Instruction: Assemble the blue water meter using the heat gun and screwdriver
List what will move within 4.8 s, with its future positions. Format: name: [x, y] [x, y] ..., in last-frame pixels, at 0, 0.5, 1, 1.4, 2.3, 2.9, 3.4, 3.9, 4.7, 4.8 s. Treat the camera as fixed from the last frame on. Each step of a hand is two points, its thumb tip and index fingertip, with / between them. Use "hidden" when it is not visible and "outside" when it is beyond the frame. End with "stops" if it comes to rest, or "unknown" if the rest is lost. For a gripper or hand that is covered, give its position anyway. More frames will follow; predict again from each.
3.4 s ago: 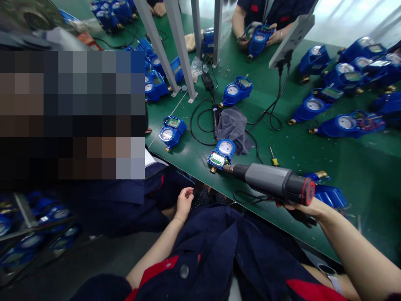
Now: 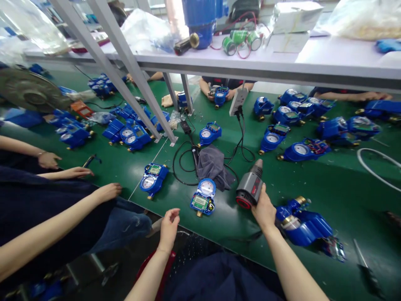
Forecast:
gray and black heat gun: [251, 184] [260, 168] stops
gray cloth: [214, 166] [215, 166] [227, 157] [222, 192] [224, 191] [225, 192] [225, 193] [228, 194] stops
yellow-handled screwdriver: hidden hidden [261, 193] [269, 200] [222, 217] [221, 215] [217, 217] [215, 214] [221, 218] [220, 218]
left hand: [180, 214]/[180, 210] [205, 162]/[202, 165] [217, 163]/[218, 158] [218, 214]/[211, 215] [203, 213]/[205, 215] [207, 217]/[207, 219] [216, 197]/[220, 197] [210, 195]/[218, 194] [213, 202]/[213, 205] [213, 200]/[213, 205]
right hand: [255, 201]/[264, 186] [261, 189]/[261, 185] [259, 194]/[264, 196] [266, 206]/[271, 213] [223, 220]/[231, 222] [224, 220]/[228, 220] [222, 222]/[224, 219] [223, 221]/[222, 223] [228, 224]/[226, 226] [228, 225]/[226, 227]

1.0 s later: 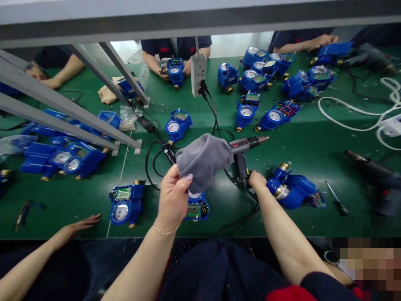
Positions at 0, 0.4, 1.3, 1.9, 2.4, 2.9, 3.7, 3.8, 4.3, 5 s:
gray cloth: [204, 159] [212, 190] [213, 184] [214, 184] [214, 186] [217, 185] [217, 185] [217, 185] [217, 185] [214, 185]
yellow-handled screwdriver: [249, 172] [260, 183] [219, 224] [217, 221] [214, 223] [210, 224] [218, 224] [218, 226] [218, 225] [207, 218]
blue water meter with exposed display: [197, 207] [197, 207] [197, 207] [197, 207] [189, 195] [192, 198] [193, 199] [192, 199] [194, 202] [192, 196]
left hand: [193, 176]/[192, 167] [214, 221]/[206, 223] [198, 219]/[201, 219] [204, 222]/[204, 224] [206, 200]/[210, 198] [200, 199]/[208, 194] [205, 205]/[206, 209] [204, 203]/[206, 209] [198, 198]/[200, 205] [198, 200]/[203, 202]
right hand: [247, 174]/[252, 174] [259, 190]/[264, 193] [221, 225]/[230, 222] [222, 223]/[226, 220] [220, 226]/[221, 220] [222, 228]/[221, 230] [227, 229]/[226, 230] [228, 230]/[226, 232] [227, 229]/[226, 230] [214, 218]/[213, 219]

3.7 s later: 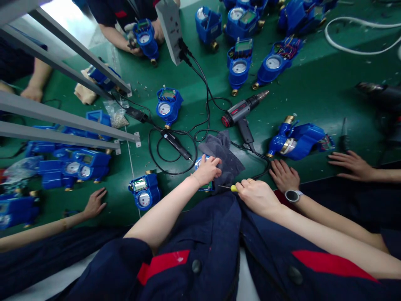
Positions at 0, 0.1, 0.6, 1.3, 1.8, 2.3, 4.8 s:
yellow-handled screwdriver: [232, 188] [232, 189] [232, 188] [221, 186] [230, 186] [232, 186] hidden
left hand: [216, 176]/[219, 179] [215, 175]/[218, 179] [209, 171]/[212, 177] [209, 173]/[214, 174] [210, 174]/[215, 169] [204, 171]/[205, 161] [210, 159]/[208, 158]
right hand: [241, 190]/[240, 191] [242, 191]/[241, 192] [241, 190]/[240, 191] [227, 184]/[227, 185] [233, 189]/[237, 187] [235, 187]/[237, 185] unknown

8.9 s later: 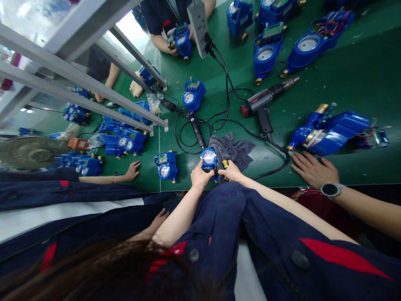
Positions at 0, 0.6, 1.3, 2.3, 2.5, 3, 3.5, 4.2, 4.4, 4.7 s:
yellow-handled screwdriver: [224, 163] [221, 164] [220, 164] [224, 164] [225, 165] [226, 175] [222, 172] [226, 157] [226, 152] [226, 154]
left hand: [213, 171]/[203, 161] [210, 172]/[200, 167] [209, 173]/[200, 168] [211, 176]/[201, 169] [211, 178]/[201, 170] [212, 183]/[202, 176] [210, 181]/[198, 171] [204, 169]/[198, 159] [209, 183]/[214, 157] [209, 181]/[225, 168]
right hand: [219, 168]/[222, 167] [216, 168]/[221, 166] [214, 169]/[221, 167] [216, 172]/[223, 168] [217, 174]/[223, 170] [217, 180]/[223, 174] [215, 178]/[220, 172] [219, 167]/[224, 163] [221, 164]/[225, 160] [224, 167]/[227, 161]

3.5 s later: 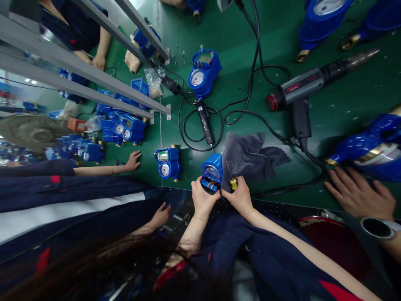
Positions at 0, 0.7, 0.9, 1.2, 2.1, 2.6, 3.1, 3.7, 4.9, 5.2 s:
yellow-handled screwdriver: [232, 181] [241, 166] [242, 161] [242, 164] [247, 161] [248, 163] [246, 168] [243, 172] [261, 163] [276, 166]
blue water meter with exposed display: [212, 174] [220, 167] [221, 172] [227, 179] [234, 182] [232, 178] [233, 182] [231, 183] [236, 168] [246, 169]
left hand: [218, 190]/[204, 177] [212, 182]/[205, 166] [217, 200]/[227, 170] [217, 194]/[239, 185] [226, 202]/[242, 181] [229, 198]/[232, 164] [231, 205]/[231, 168] [227, 202]/[232, 170] [225, 163]/[235, 169] [228, 166]/[231, 168]
right hand: [224, 187]/[230, 180] [230, 178]/[238, 173] [234, 176]/[239, 170] [238, 181]/[242, 173] [240, 174]/[243, 171] [240, 175]/[242, 175] [239, 178]/[241, 178] [237, 183]/[237, 180] [251, 166]/[249, 168] [267, 165]/[267, 165]

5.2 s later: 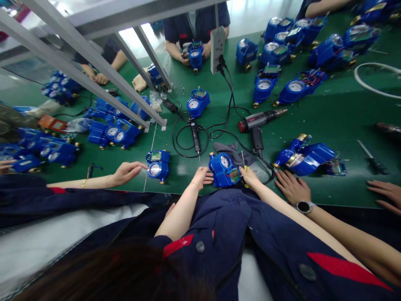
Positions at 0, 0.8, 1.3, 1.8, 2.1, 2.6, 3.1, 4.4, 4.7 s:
yellow-handled screwdriver: [245, 168] [240, 166] [238, 171] [238, 172] [238, 170] hidden hidden hidden [237, 172]
blue water meter with exposed display: [224, 170] [214, 170] [214, 171] [215, 170] [218, 167] [225, 159] [227, 161] [217, 166] [214, 174]
left hand: [212, 165]/[213, 169] [202, 180]/[207, 176] [203, 187]/[211, 184] [207, 185]/[212, 182] unknown
right hand: [239, 166]/[239, 168] [234, 168]/[237, 168] [235, 173]/[239, 168] [237, 174]/[242, 167] [237, 171]/[238, 166] [234, 183]/[239, 166] [234, 189]/[243, 171] [224, 185]/[227, 172] [213, 184]/[221, 174]

